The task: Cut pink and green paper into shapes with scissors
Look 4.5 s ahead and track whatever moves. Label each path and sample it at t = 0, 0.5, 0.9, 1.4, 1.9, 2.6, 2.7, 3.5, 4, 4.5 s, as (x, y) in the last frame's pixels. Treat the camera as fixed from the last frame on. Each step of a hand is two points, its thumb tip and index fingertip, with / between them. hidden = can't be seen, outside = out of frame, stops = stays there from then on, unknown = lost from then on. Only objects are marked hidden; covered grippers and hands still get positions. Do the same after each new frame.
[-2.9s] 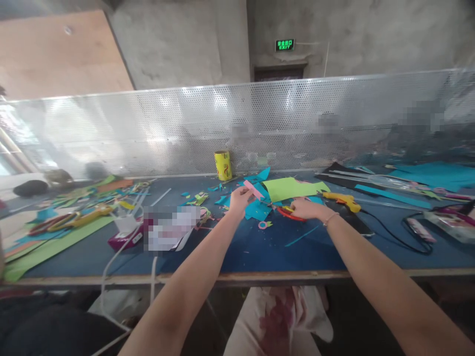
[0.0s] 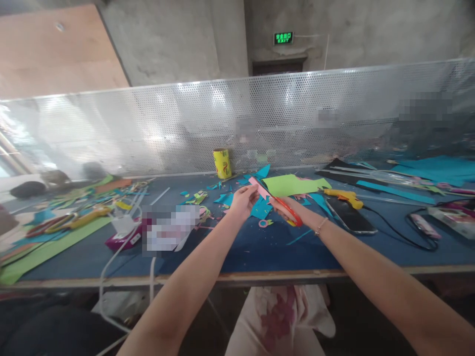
red and yellow scissors: (282, 206) (282, 206) (282, 204) (282, 206) (281, 201) (300, 211) stops
notched pink paper strip: (260, 189) (263, 191) (263, 191) (264, 192) (266, 193) (268, 197) (270, 199) (272, 200) (265, 194) (261, 186)
left hand: (260, 185)/(256, 190) (264, 188)/(260, 191) (263, 186)/(260, 190) (264, 188)/(261, 191) (267, 190)/(262, 193) (271, 194)/(271, 192) (273, 196)/(272, 195) (275, 197)/(274, 198) (268, 194)/(263, 194) (264, 194)/(261, 188)
right hand: (267, 203)/(276, 210) (267, 199)/(276, 211) (266, 202)/(276, 209) (268, 202)/(276, 210) (270, 194)/(278, 207) (279, 191)/(275, 192) (278, 193)/(274, 193) (279, 195)/(278, 199) (293, 188)/(293, 195) unknown

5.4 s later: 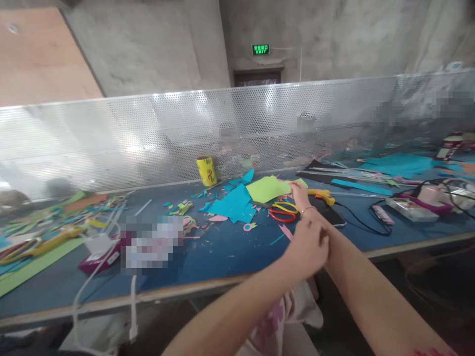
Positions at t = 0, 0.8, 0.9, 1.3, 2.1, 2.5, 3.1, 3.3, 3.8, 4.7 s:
notched pink paper strip: (286, 232) (286, 232) (286, 232) (286, 232) (286, 232) (286, 232) (286, 232) (286, 232) (290, 238) (278, 219)
left hand: (317, 233)/(321, 228) (364, 301)/(369, 287) (365, 317)/(374, 311) (289, 211)/(285, 211) (262, 192)/(257, 190) (263, 194)/(258, 192) (262, 193)/(257, 192) (270, 200)/(266, 201) (294, 236)/(278, 222) (282, 214)/(279, 214)

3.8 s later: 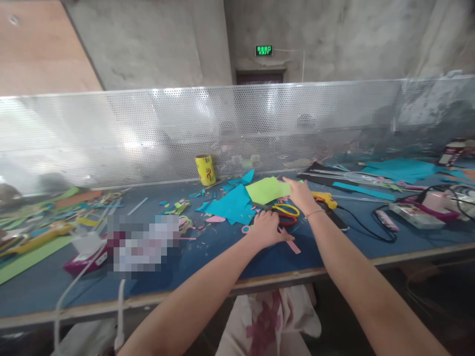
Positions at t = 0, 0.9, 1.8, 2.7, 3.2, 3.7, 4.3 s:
notched pink paper strip: (291, 242) (279, 222) (260, 205) (257, 202) stops
left hand: (295, 240)/(278, 225) (283, 216)/(280, 217) (261, 196)/(259, 203) (255, 194)/(255, 198) (249, 191)/(247, 195) (246, 194)/(244, 195) (254, 194)/(254, 197)
right hand: (291, 188)/(282, 181) (283, 189)/(282, 175) (281, 190)/(277, 179) (265, 204)/(260, 195) (262, 199)/(262, 203) (265, 198)/(264, 200) (268, 190)/(261, 201)

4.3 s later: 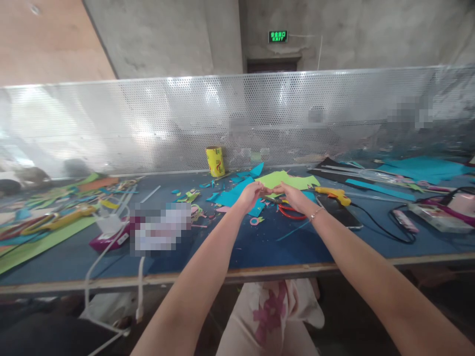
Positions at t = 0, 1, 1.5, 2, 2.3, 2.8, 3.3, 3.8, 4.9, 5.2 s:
red and yellow scissors: (287, 210) (288, 206) (282, 188) (288, 188) (291, 188) (283, 190) (278, 198) stops
notched pink paper strip: (266, 192) (262, 189) (258, 186) (254, 183) (260, 190) (256, 183) stops
right hand: (279, 184)/(270, 194) (288, 211)/(284, 202) (273, 197)/(273, 194) unknown

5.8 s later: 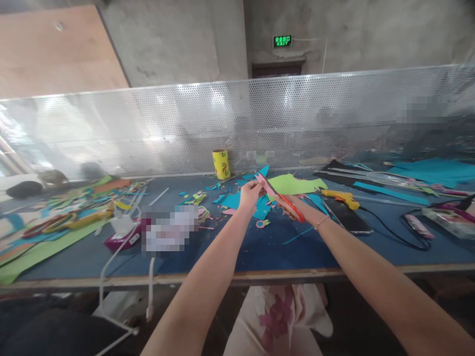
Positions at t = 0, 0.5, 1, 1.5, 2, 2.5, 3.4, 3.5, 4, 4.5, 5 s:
red and yellow scissors: (284, 202) (282, 201) (280, 203) (281, 204) (280, 203) (284, 200) (291, 194) (290, 193) (292, 192) (290, 194) (269, 211)
notched pink paper strip: (266, 186) (264, 185) (264, 184) (265, 185) (265, 185) (266, 185) (267, 184) (269, 185) (277, 198) (273, 203) (241, 186)
left hand: (266, 180)/(265, 185) (264, 180)/(262, 185) (263, 180)/(261, 184) (267, 182)/(265, 186) (265, 181)/(263, 185) (269, 184)/(266, 187) (270, 184)/(264, 187) (272, 186)/(266, 187) (281, 197)/(278, 198) (277, 197)/(273, 199) (243, 185)/(243, 187)

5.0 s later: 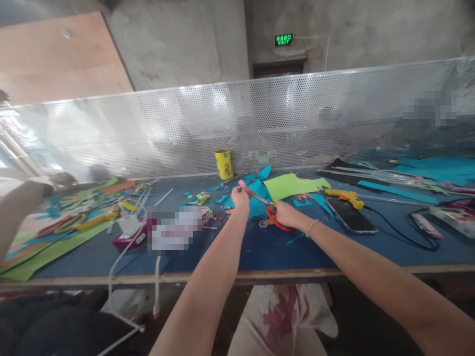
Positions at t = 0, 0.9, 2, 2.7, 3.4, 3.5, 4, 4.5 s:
red and yellow scissors: (272, 211) hidden (297, 189) (291, 197) (292, 198) (293, 195) (298, 197) (306, 209)
notched pink paper strip: (243, 186) (276, 205) (274, 198) (261, 184) (266, 184) (265, 185) (265, 190) (272, 199)
round pink and blue paper badge: (263, 223) hidden (283, 190) (286, 211) stops
left hand: (246, 185)/(246, 188) (282, 202)/(279, 195) (274, 198)/(275, 191) (264, 184)/(262, 184) (270, 184)/(267, 186) (269, 184)/(266, 185) (268, 191)/(266, 184) (276, 195)/(271, 194)

